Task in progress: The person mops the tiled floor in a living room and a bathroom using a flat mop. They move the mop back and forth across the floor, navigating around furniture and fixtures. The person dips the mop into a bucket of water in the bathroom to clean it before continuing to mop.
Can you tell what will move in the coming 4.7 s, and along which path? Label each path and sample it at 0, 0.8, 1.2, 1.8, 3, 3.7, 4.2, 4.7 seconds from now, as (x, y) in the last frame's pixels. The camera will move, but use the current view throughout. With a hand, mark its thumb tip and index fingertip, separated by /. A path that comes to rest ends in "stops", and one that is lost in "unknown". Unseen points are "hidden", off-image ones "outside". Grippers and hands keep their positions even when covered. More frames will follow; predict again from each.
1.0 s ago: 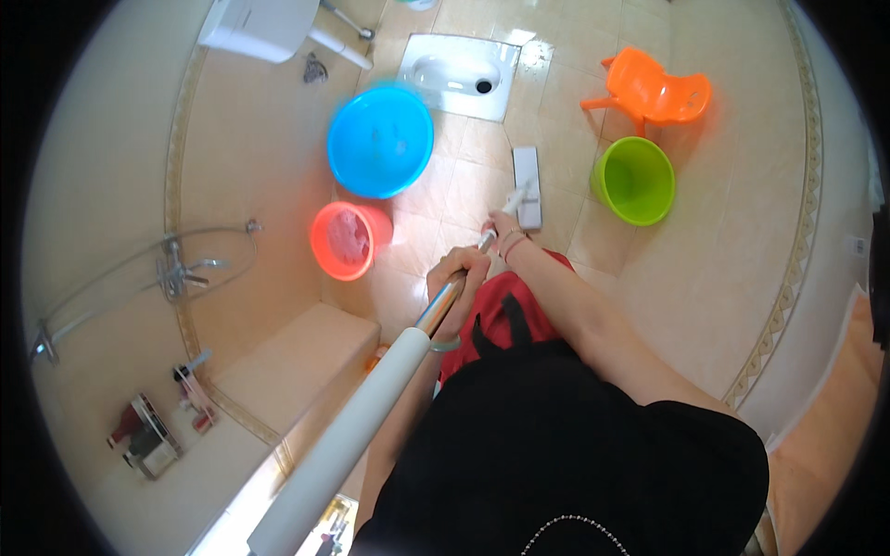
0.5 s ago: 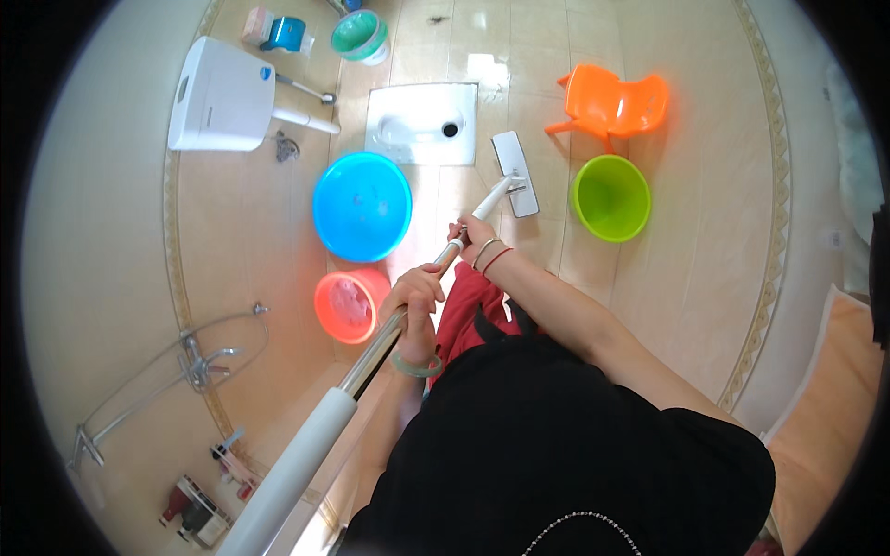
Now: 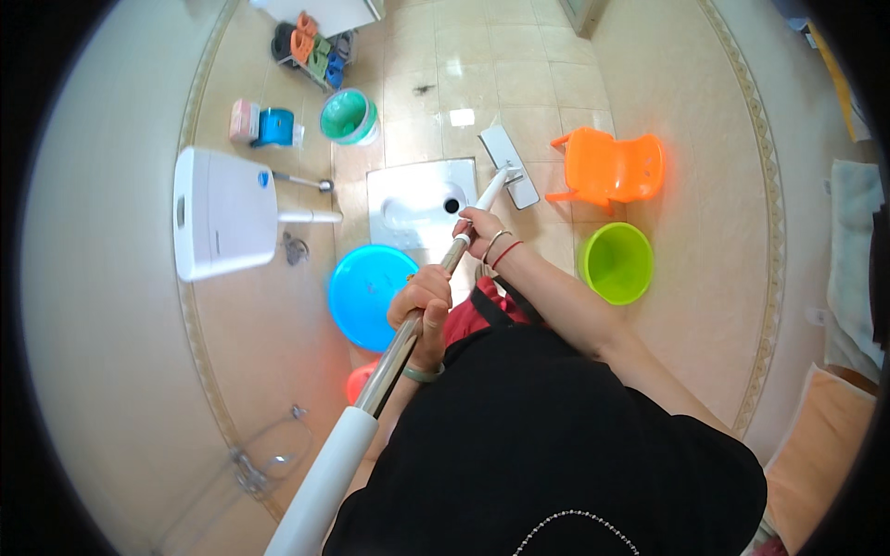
white flat mop with metal handle: (448, 263) (484, 15) outside outside outside outside outside outside
left hand: (440, 304)/(437, 312) outside outside outside outside unknown
right hand: (461, 211)/(462, 216) (482, 33)/(482, 40) outside outside outside outside outside outside

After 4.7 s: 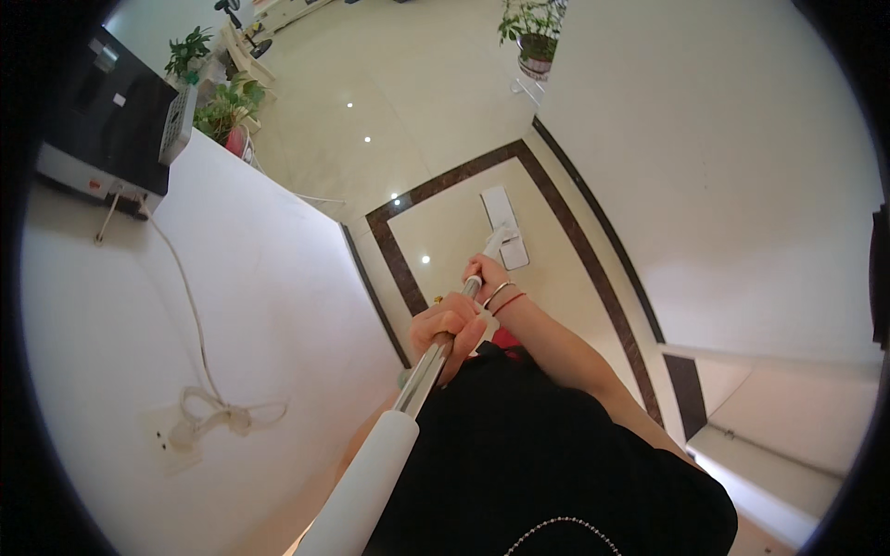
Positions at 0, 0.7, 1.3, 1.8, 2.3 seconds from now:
white flat mop with metal handle: (469, 289) (405, 83) (402, 8) outside outside
left hand: (484, 320)/(464, 337) (397, 44)/(385, 56) outside outside outside
right hand: (468, 256)/(476, 259) (413, 102)/(421, 102) (412, 29)/(417, 31) (433, 0)/(436, 2) outside

